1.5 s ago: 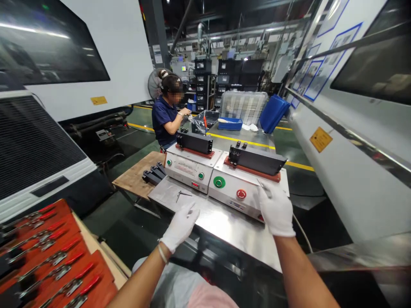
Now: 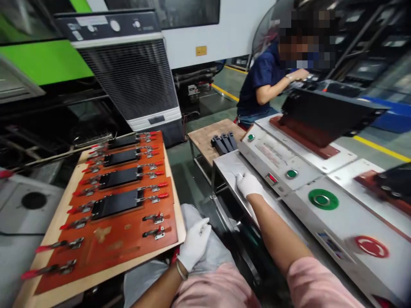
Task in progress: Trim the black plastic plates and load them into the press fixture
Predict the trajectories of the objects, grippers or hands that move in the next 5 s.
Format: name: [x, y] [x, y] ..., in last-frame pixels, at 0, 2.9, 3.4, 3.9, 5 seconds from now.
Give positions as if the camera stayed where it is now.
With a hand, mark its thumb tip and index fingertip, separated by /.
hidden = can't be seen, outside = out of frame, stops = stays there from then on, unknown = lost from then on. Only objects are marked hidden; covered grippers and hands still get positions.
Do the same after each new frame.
black plastic plate: [328, 115] hidden hidden [140, 153] [125, 244]
left hand: [208, 227]/[209, 219] [188, 223]/[192, 220] [188, 221]/[191, 218] [186, 237]/[190, 230] outside/[121, 298]

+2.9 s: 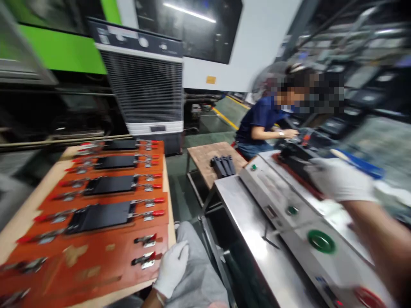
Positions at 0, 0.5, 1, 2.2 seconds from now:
black plastic plate: hidden hidden [158, 165] [102, 268]
left hand: [185, 249]/[188, 245] [184, 246]/[187, 242] [183, 266]/[186, 257] outside

